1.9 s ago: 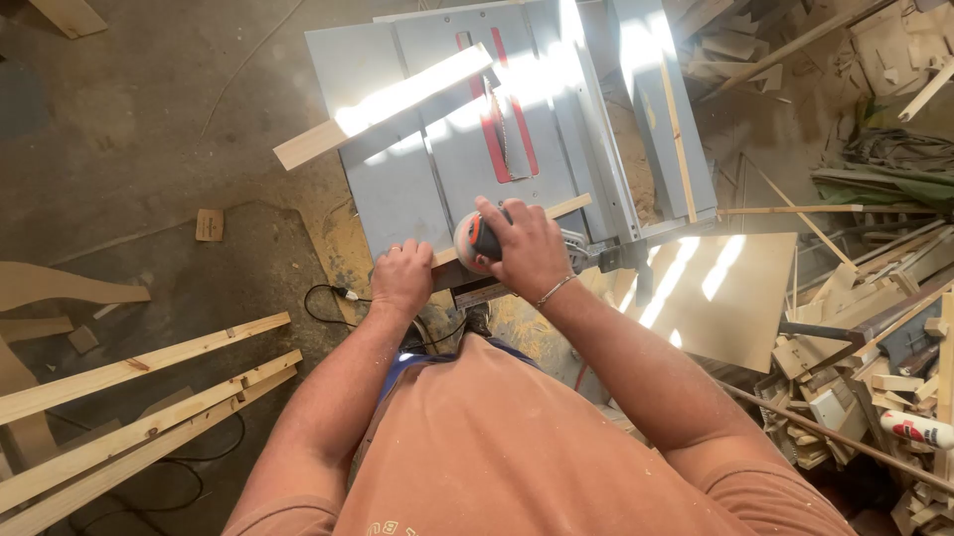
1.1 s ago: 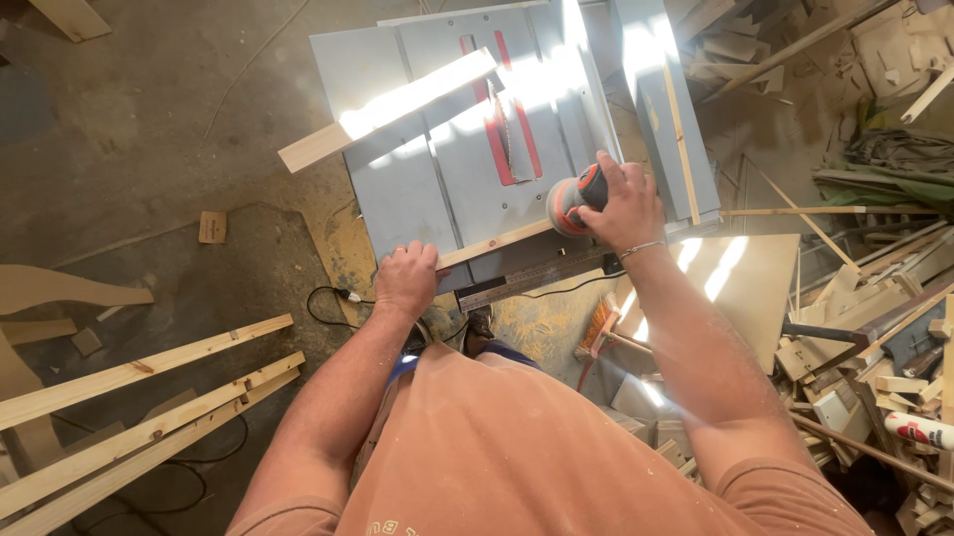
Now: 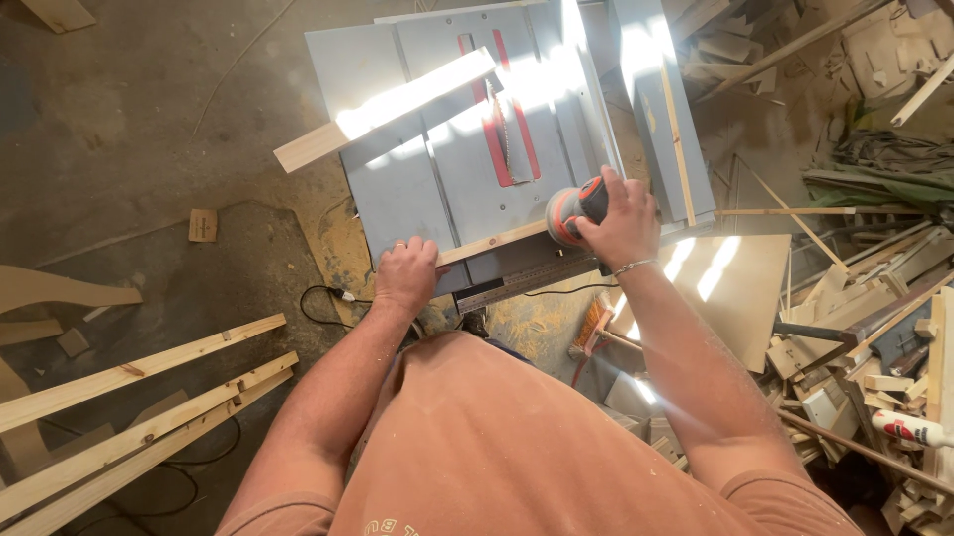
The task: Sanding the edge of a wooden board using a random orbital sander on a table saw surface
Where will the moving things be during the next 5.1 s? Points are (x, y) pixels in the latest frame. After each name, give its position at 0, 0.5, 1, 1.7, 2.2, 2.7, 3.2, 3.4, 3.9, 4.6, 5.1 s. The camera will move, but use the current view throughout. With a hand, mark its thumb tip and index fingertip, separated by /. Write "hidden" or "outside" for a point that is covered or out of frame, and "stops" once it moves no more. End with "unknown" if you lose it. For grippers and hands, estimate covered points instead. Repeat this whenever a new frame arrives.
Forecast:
black and orange orbital sander: (578, 210) (516, 228) (483, 237) (475, 241) (477, 241) (538, 211) (592, 189) (589, 193) (527, 220) (469, 240) (472, 241)
left hand: (447, 270)/(425, 262) (437, 259)/(426, 259) (427, 254)/(425, 256) (426, 255)/(424, 257) (426, 259)/(424, 259) (446, 269)/(425, 260) (448, 271)/(425, 260) (450, 268)/(425, 261) (448, 268)/(425, 260) (426, 258)/(425, 259) (426, 258)/(424, 259)
right hand: (580, 223)/(605, 171) (520, 250)/(527, 190) (487, 260)/(482, 202) (476, 263)/(471, 205) (478, 264)/(473, 206) (544, 230)/(553, 172) (591, 201)/(618, 148) (589, 207)/(617, 154) (529, 238)/(538, 179) (471, 260)/(469, 202) (472, 261)/(471, 203)

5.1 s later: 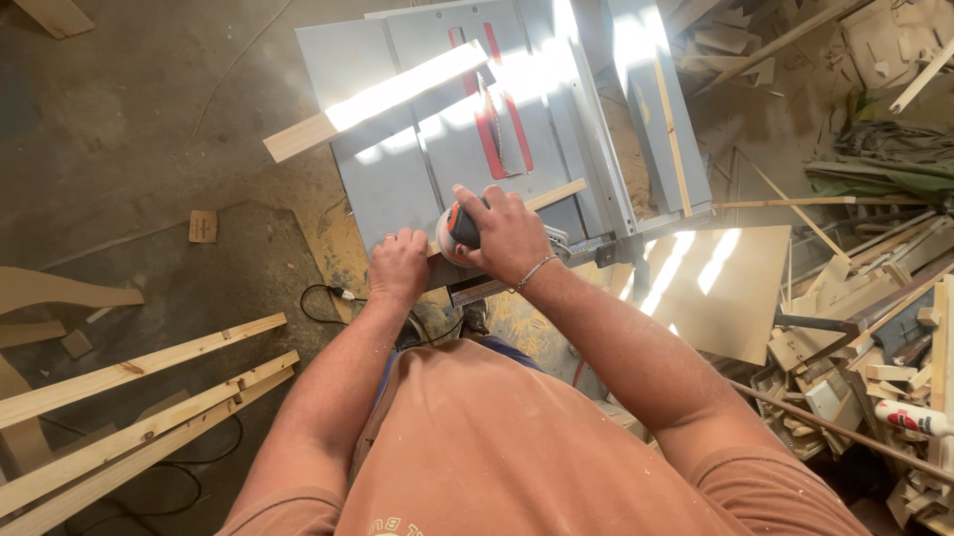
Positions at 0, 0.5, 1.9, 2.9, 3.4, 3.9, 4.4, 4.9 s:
black and orange orbital sander: (462, 231) (504, 204) (556, 188) (465, 216) (480, 215) (439, 245) (397, 268) (383, 277)
short pine board: (496, 222) (486, 227) (492, 216) (488, 208) (470, 230) (474, 229) (472, 229) (479, 234)
left hand: (419, 251)/(417, 252) (425, 253)/(418, 253) (442, 257)/(418, 248) (422, 249)/(416, 246) (399, 278)/(392, 267) (401, 279)/(392, 259) (397, 283)/(393, 265) (393, 282)/(392, 263)
right hand: (463, 251)/(460, 193) (507, 224)/(516, 164) (558, 202)/(576, 145) (467, 238)/(464, 179) (485, 234)/(482, 173) (445, 267)/(433, 207) (405, 292)/(382, 233) (396, 298)/(366, 243)

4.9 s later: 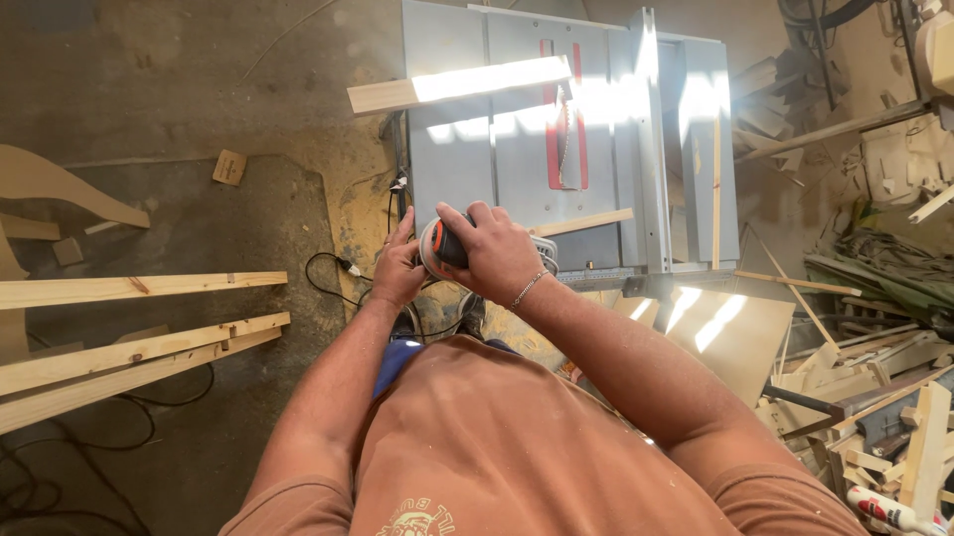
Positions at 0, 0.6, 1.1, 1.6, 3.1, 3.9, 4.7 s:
black and orange orbital sander: (447, 246) (445, 246) (444, 248) (444, 247) (508, 235) (443, 252) (439, 250)
right hand: (453, 269)/(441, 208) (449, 272)/(439, 210) (449, 275)/(439, 210) (450, 274)/(439, 210) (511, 258)/(512, 198) (449, 281)/(433, 218) (446, 277)/(431, 214)

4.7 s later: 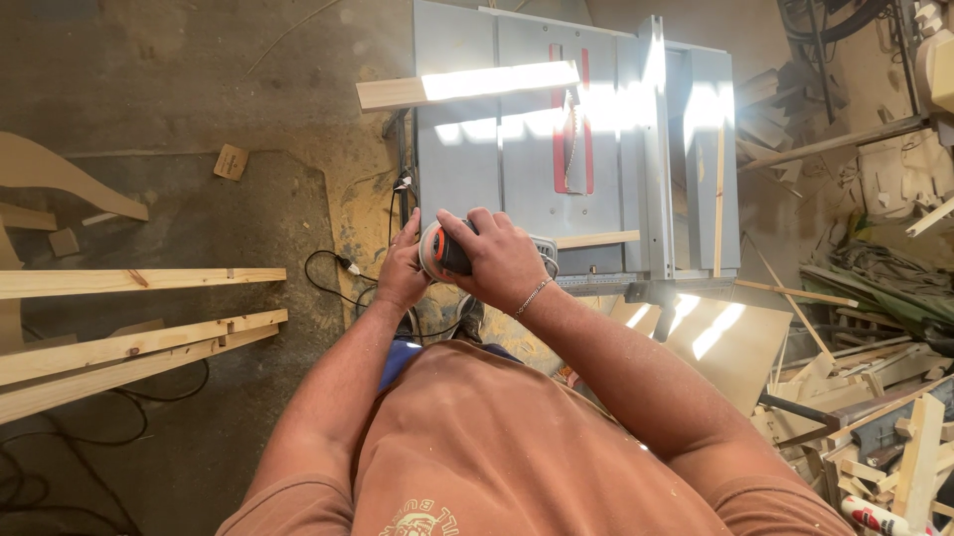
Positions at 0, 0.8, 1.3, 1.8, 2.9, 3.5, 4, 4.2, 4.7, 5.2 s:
black and orange orbital sander: (447, 250) (452, 248) (505, 238) (516, 241) (470, 249) (545, 218) (478, 231) (455, 241) (470, 238) (551, 217)
short pine board: (534, 244) (534, 244) (533, 243) (533, 241) (533, 228) (527, 226) (532, 221) (533, 223) (535, 230) (525, 239)
right hand: (453, 277)/(440, 213) (458, 278)/(447, 213) (507, 266)/(510, 205) (522, 265)/(521, 203) (475, 274)/(462, 214) (546, 236)/(565, 174) (478, 255)/(486, 190) (456, 263)/(461, 199) (469, 262)/(477, 199) (553, 236)/(572, 174)

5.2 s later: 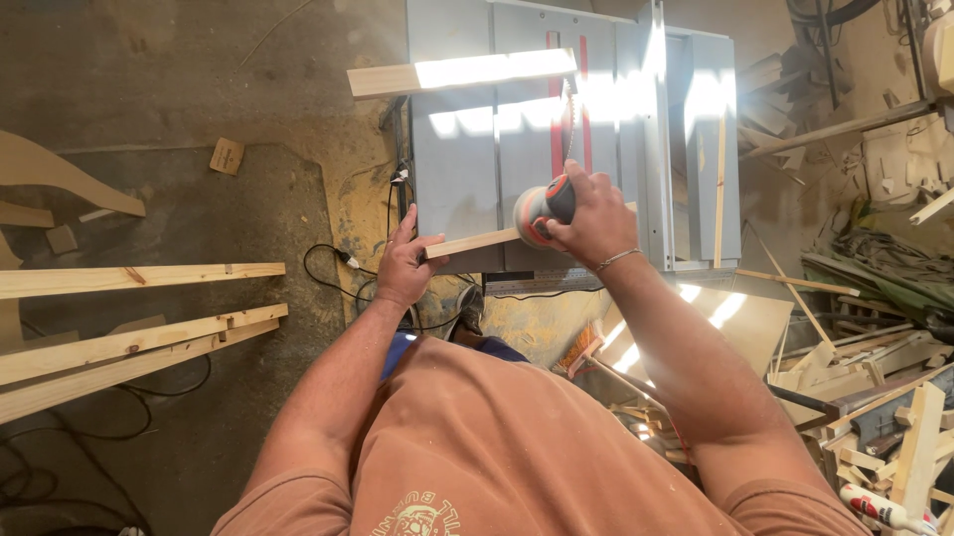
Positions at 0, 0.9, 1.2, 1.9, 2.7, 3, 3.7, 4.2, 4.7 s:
black and orange orbital sander: (547, 208) (478, 225) (449, 240) (523, 214) (473, 232) (509, 222) (577, 216) (490, 243) (560, 216)
short pine board: (522, 231) (530, 221) (532, 226) (522, 218) (533, 214) (518, 216) (511, 234) (526, 232) (520, 242)
left hand: (447, 255)/(442, 235) (446, 257)/(441, 234) (435, 253)/(439, 237) (443, 251)/(441, 233) (444, 259)/(442, 237) (436, 263)/(430, 242) (429, 277)/(434, 243) (438, 273)/(431, 242) (440, 275)/(430, 243)
right hand: (549, 228)/(568, 164) (478, 246)/(486, 182) (451, 265)/(450, 199) (526, 236)/(538, 172) (471, 258)/(479, 195) (502, 244)/(520, 184) (575, 234)/(598, 179) (481, 265)/(489, 209) (558, 235)/(579, 181)

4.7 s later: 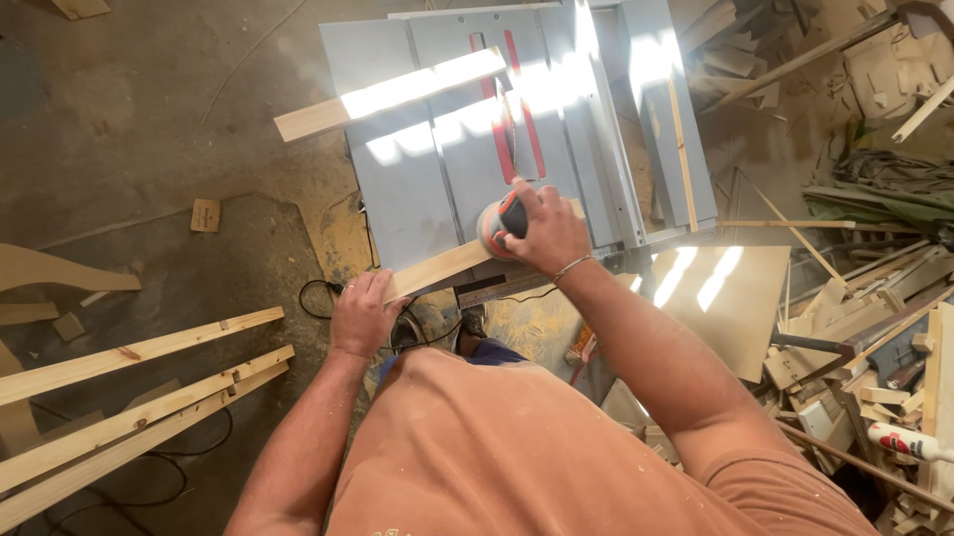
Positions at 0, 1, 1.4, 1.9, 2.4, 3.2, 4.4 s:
black and orange orbital sander: (505, 222) (579, 200) (539, 210) (484, 234) (437, 254) (470, 235) (412, 264)
right hand: (508, 240)/(516, 184) (580, 212)/(604, 160) (540, 225)/(555, 168) (490, 255)/(488, 197) (444, 276)/(433, 216) (479, 254)/(472, 196) (416, 284)/(404, 226)

